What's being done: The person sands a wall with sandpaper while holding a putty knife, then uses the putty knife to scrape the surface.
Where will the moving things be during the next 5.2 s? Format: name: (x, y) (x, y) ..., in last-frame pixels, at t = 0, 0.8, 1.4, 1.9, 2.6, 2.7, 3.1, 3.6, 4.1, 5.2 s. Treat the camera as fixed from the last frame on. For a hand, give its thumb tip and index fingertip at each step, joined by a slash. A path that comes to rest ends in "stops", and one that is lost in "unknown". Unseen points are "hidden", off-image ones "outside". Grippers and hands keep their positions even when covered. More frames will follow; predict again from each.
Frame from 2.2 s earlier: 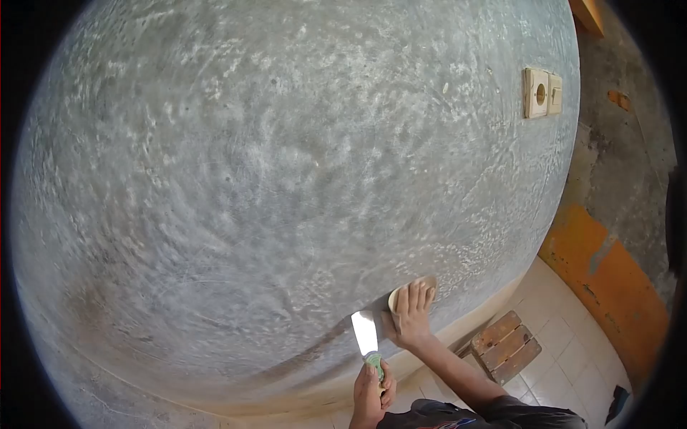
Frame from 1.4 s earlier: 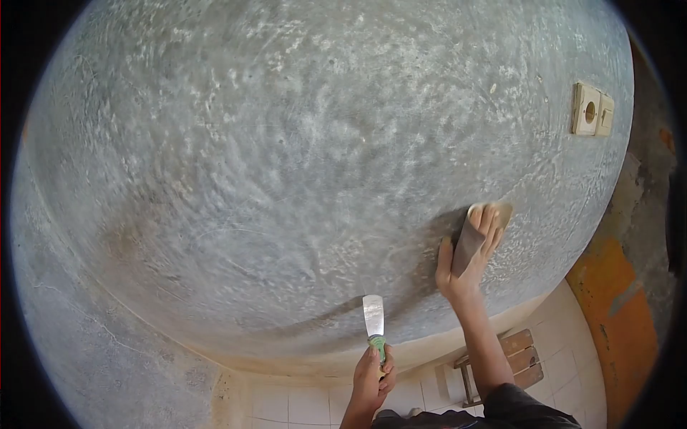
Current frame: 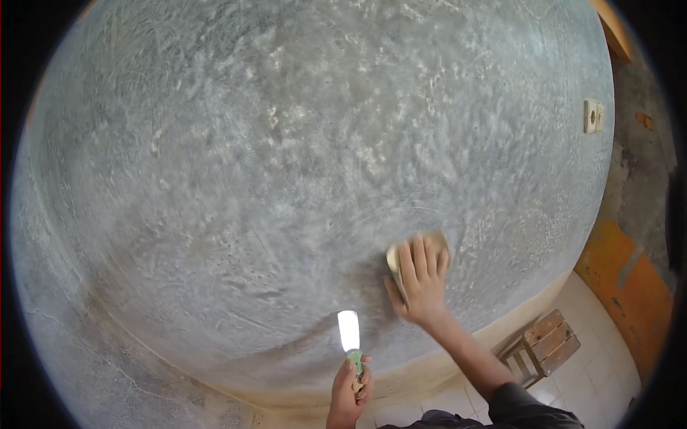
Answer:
green-handled putty knife: (352, 349) (387, 343) (385, 345) (296, 356) (249, 357) (247, 358) (246, 354) (242, 354) (210, 348) (178, 351)
folded sandpaper sheet: (415, 260) (442, 289) (430, 280) (361, 298) (310, 248) (278, 304) (262, 296) (262, 312) (211, 240) (143, 250)
left hand: (350, 363)/(367, 360) (385, 357)/(401, 353) (384, 358)/(400, 353) (294, 368)/(313, 365) (246, 367)/(262, 368) (243, 368)/(261, 369) (245, 366)/(260, 366) (241, 365)/(255, 364) (207, 359)/(220, 362) (174, 358)/(189, 359)
right hand: (390, 281)/(403, 246) (418, 309)/(431, 277) (410, 302)/(416, 270) (347, 317)/(339, 295) (293, 259)/(299, 225) (280, 319)/(263, 292) (278, 293)/(251, 267) (276, 318)/(242, 300) (210, 254)/(200, 223) (152, 269)/(134, 247)

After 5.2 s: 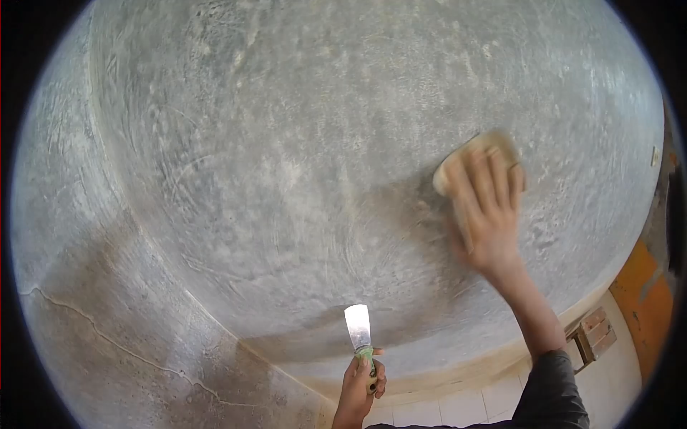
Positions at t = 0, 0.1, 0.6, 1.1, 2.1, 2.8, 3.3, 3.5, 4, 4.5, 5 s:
green-handled putty knife: (363, 345) (357, 346) (307, 343) (237, 343) (238, 340) (284, 335) (294, 340) (296, 341) (302, 340) (332, 342) (387, 350)
folded sandpaper sheet: (476, 172) (404, 278) (346, 259) (231, 254) (290, 347) (382, 304) (370, 327) (388, 309) (379, 314) (457, 318) (459, 344)
left hand: (364, 358)/(379, 352) (359, 359)/(374, 353) (303, 355)/(325, 350) (228, 349)/(252, 346) (233, 350)/(248, 344) (273, 342)/(297, 342) (284, 346)/(308, 348) (285, 346)/(309, 348) (291, 345)/(315, 347) (320, 345)/(338, 356) (380, 354)/(384, 364)
right hand: (450, 207)/(446, 164) (416, 273)/(396, 247) (355, 275)/(321, 253) (242, 270)/(214, 243) (283, 354)/(280, 333) (350, 313)/(369, 291) (343, 340)/(362, 317) (359, 324)/(380, 301) (348, 318)/(379, 303) (435, 314)/(464, 305) (446, 337)/(466, 335)

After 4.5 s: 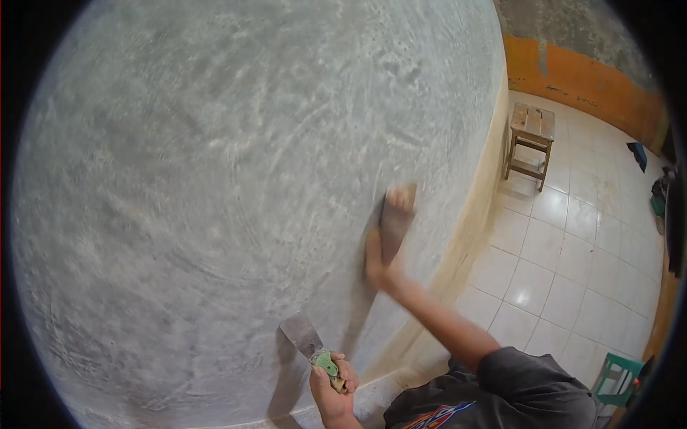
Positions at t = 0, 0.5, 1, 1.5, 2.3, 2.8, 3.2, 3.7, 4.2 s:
green-handled putty knife: (317, 353) (372, 307) (401, 272) (412, 250) (455, 191) (468, 168) (469, 159) (477, 140) (492, 114)
folded sandpaper sheet: (396, 218) (429, 235) (433, 249) (434, 247) (467, 184) (469, 172) (478, 155) (481, 156) (493, 136)
left hand: (309, 367)/(337, 358) (368, 318)/(385, 320) (398, 278)/(412, 285) (408, 255)/(420, 264) (452, 193)/(463, 203) (466, 170)/(477, 178) (468, 160)/(478, 169) (475, 141)/(485, 149) (491, 114)/(500, 120)
right hand: (374, 235)/(390, 200) (411, 241)/(427, 222) (421, 253)/(433, 237) (424, 252)/(432, 235) (458, 184)/(466, 176) (463, 175)/(464, 162) (470, 153)/(469, 153) (475, 153)/(478, 152) (489, 133)/(489, 133)

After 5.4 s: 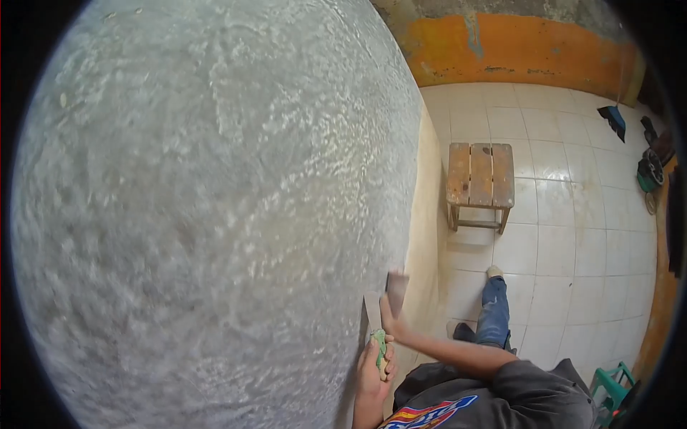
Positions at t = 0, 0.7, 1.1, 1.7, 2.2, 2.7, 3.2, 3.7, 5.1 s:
green-handled putty knife: (376, 329) (398, 242) (396, 206) (393, 158) (400, 95) (392, 76) (386, 55) (385, 40) (374, 100)
folded sandpaper sheet: (396, 290) (410, 164) (412, 146) (413, 99) (417, 77) (400, 53) (377, 25) (363, 10) outside
left hand: (371, 340)/(389, 339) (396, 254)/(414, 251) (393, 213)/(409, 214) (397, 167)/(410, 169) (407, 97)/(418, 101) (397, 75)/(409, 81) (393, 52)/(400, 58) (394, 38)/(395, 41) (391, 102)/(386, 97)
right hand: (386, 285)/(393, 266) (395, 178)/(395, 170) (400, 152)/(401, 143) (403, 101)/(400, 107) (411, 79)/(407, 82) (396, 67)/(390, 43) (375, 43)/(363, 20) (369, 28)/(348, 3) (305, 13)/outside

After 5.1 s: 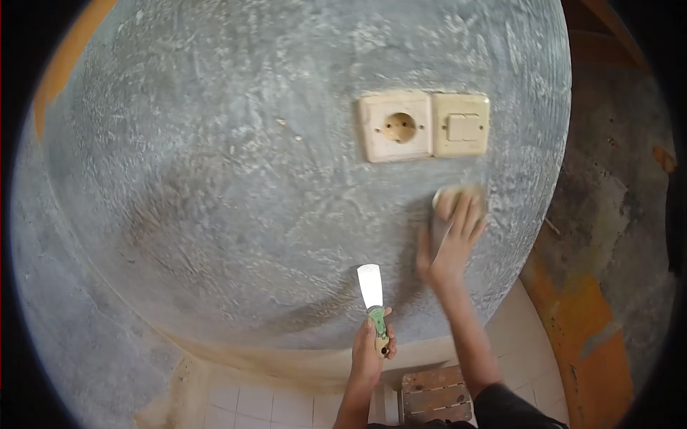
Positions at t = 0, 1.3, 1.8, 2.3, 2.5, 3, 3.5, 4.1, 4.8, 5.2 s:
green-handled putty knife: (375, 307) (321, 323) (351, 313) (354, 311) (333, 315) (288, 318) (241, 308) (228, 305) (232, 308) (245, 310)
folded sandpaper sheet: (454, 216) (386, 271) (443, 261) (441, 231) (417, 227) (335, 251) (242, 249) (200, 225) (273, 268) (356, 272)
left hand: (368, 320)/(388, 313) (314, 333)/(331, 337) (342, 320)/(359, 326) (355, 326)/(366, 323) (333, 326)/(347, 323) (282, 327)/(301, 327) (233, 315)/(253, 320) (221, 311)/(238, 316) (224, 316)/(241, 322) (237, 317)/(254, 323)
right hand: (426, 227)/(447, 194) (369, 287)/(371, 260) (413, 271)/(432, 244) (415, 246)/(429, 215) (391, 249)/(398, 215) (329, 266)/(323, 235) (253, 256)/(232, 232) (215, 242)/(180, 222) (282, 273)/(259, 257) (336, 276)/(339, 257)

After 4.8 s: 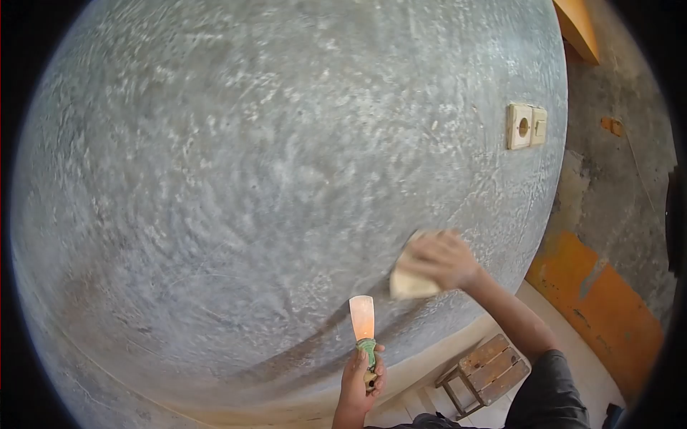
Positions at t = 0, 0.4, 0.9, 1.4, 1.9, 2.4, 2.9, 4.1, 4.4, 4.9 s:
green-handled putty knife: (365, 339) (382, 333) (426, 311) (439, 308) (410, 322) (377, 336) (293, 361) (328, 361) (366, 346) (378, 349)
folded sandpaper sheet: (421, 266) (481, 246) (473, 285) (467, 292) (495, 246) (456, 261) (328, 263) (433, 294) (424, 322) (434, 288)
left hand: (362, 352)/(380, 349) (379, 344)/(396, 343) (427, 322)/(438, 322) (441, 317)/(449, 316) unknown
right hand: (425, 269)/(405, 258) (456, 260)/(468, 237) (454, 290)/(475, 270) (448, 304)/(460, 282) (473, 253)/(491, 229) (445, 269)/(460, 244) (321, 283)/(304, 255) (411, 299)/(435, 277) (407, 330)/(426, 306) (409, 304)/(427, 274)

